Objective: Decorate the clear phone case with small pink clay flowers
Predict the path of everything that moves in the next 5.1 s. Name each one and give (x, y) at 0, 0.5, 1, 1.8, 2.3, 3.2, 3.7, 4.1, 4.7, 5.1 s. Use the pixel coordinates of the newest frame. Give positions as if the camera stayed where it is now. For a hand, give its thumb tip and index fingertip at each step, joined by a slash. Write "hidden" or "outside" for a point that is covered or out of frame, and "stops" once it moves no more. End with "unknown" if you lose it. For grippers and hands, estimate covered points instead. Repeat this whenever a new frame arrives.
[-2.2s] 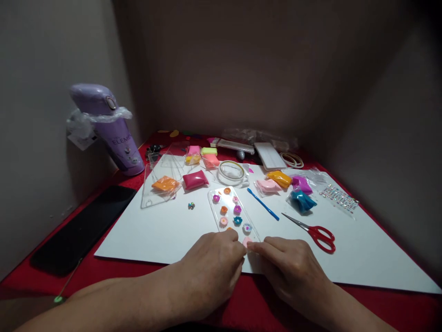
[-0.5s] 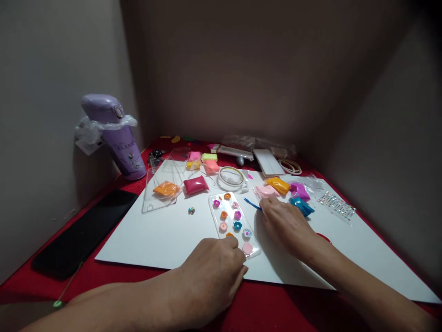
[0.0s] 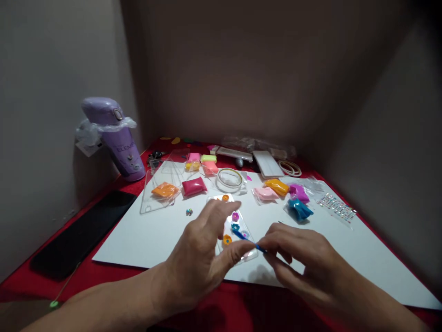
blue sculpting tool: (254, 244) (286, 242) (279, 230) (274, 230) (274, 230) (274, 230) (274, 238) stops
left hand: (244, 239)/(244, 217) (250, 243)/(251, 261) (245, 248)/(233, 258) (233, 258)/(230, 267) (232, 258)/(234, 269) (229, 263)/(246, 246) (230, 265)/(245, 248) (227, 264)/(245, 247) (225, 260)/(243, 250) (226, 261)/(242, 252)
right hand: (271, 252)/(261, 256) (276, 245)/(264, 241) (269, 233)/(267, 237) (262, 229)/(266, 237) (262, 228)/(266, 237) (262, 227)/(264, 236) (261, 235)/(263, 245) stops

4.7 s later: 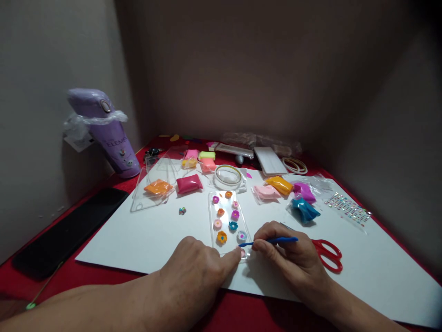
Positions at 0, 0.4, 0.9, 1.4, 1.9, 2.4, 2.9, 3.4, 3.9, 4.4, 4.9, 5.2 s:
left hand: (217, 265)/(238, 254) (217, 266)/(236, 256) (221, 266)/(234, 261) (221, 266)/(234, 261) (220, 266)/(234, 261) (221, 268)/(233, 265) (224, 268)/(233, 265) (221, 271)/(234, 266) (221, 270)/(237, 262) (231, 263)/(238, 265) (230, 263)/(238, 266) (230, 264)/(234, 269)

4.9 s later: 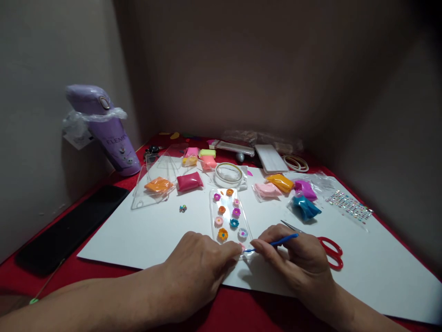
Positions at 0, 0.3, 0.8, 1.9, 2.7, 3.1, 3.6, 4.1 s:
clear phone case with clay flowers: (229, 220) (229, 221) (229, 221) (219, 224) stops
blue sculpting tool: (272, 243) (271, 242) (277, 243) (273, 230) (277, 234) stops
left hand: (231, 260)/(238, 263) (230, 261)/(234, 266) (228, 256)/(231, 263) (221, 271)/(226, 279) (231, 249)/(251, 237) (237, 247)/(252, 235) (242, 246)/(256, 226) (241, 246)/(256, 226)
right hand: (257, 241)/(260, 250) (257, 240)/(260, 250) (261, 238)/(266, 251) (262, 232)/(262, 241) (263, 232)/(268, 242) (263, 233)/(268, 244) (263, 234)/(266, 243) (261, 235)/(262, 243)

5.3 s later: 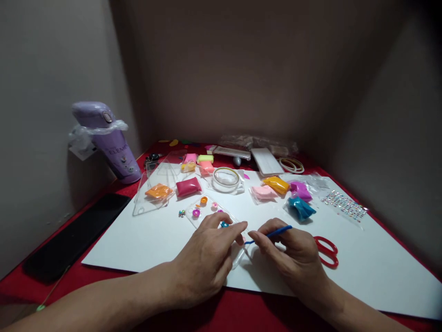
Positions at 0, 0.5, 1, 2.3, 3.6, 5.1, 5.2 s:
clear phone case with clay flowers: (215, 225) (215, 225) (214, 225) (232, 230) stops
blue sculpting tool: (269, 235) (274, 235) (273, 228) (269, 242) (246, 229) (244, 213) (247, 211)
left hand: (236, 248)/(252, 234) (234, 246)/(256, 227) (236, 246)/(252, 232) (218, 262)/(213, 276) (236, 293)/(235, 261) stops
right hand: (255, 234)/(259, 242) (259, 233)/(265, 243) (260, 227)/(263, 233) (256, 241)/(257, 249) (239, 230)/(237, 232) (242, 214)/(236, 209) (244, 213)/(237, 206)

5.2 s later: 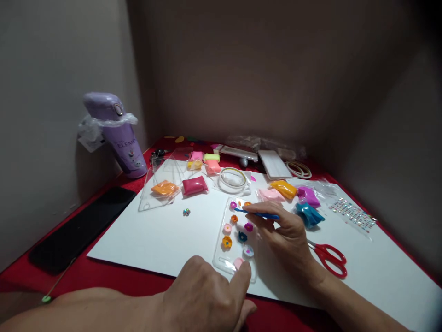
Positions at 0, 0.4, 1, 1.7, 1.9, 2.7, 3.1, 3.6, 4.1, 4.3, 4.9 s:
blue sculpting tool: (257, 214) (264, 207) (265, 236) (257, 237) (258, 238) (260, 239) (263, 243) (268, 241) (271, 241) (271, 241) (275, 246)
left hand: (243, 299)/(246, 264) (243, 297)/(244, 267) (243, 292)/(243, 264) (241, 291)/(239, 266) (242, 292)/(238, 267) (241, 293)/(239, 267) (241, 288)/(239, 265) (240, 281)/(237, 277) (221, 285)/(225, 298) (223, 283)/(225, 296) (214, 261)/(223, 257)
right hand: (253, 215)/(247, 209) (260, 209)/(255, 204) (258, 238)/(255, 239) (250, 240)/(251, 243) (250, 240)/(252, 244) (253, 240)/(252, 244) (255, 246)/(254, 249) (259, 243)/(257, 245) (261, 243)/(258, 243) (262, 243)/(258, 243) (269, 247)/(268, 253)

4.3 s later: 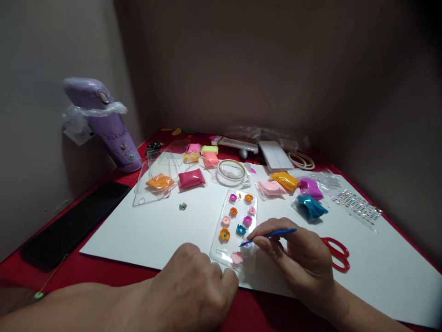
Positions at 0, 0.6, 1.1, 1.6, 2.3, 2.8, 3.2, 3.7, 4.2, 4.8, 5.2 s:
clear phone case with clay flowers: (235, 226) (236, 223) (237, 223) (235, 217) (227, 221) stops
blue sculpting tool: (269, 236) (274, 241) (288, 231) (266, 202) (227, 204) (227, 204) (227, 205) (227, 208) (228, 208) (227, 213) (233, 207)
left hand: (219, 278)/(220, 292) (210, 257)/(220, 252) (200, 235)/(200, 248) (202, 250)/(215, 245) (204, 244)/(215, 231) (202, 249)/(217, 233) (203, 249)/(214, 240) (203, 249)/(215, 238) (203, 248)/(215, 238) (203, 249)/(216, 237) (204, 244)/(215, 240)
right hand: (259, 238)/(256, 239) (267, 242)/(266, 249) (275, 232)/(275, 235) (255, 202)/(257, 207) (222, 205)/(223, 210) (221, 204)/(224, 208) (220, 206)/(223, 210) (222, 207)/(224, 212) (221, 210)/(222, 214) (222, 215)/(222, 216) (227, 211)/(227, 212)

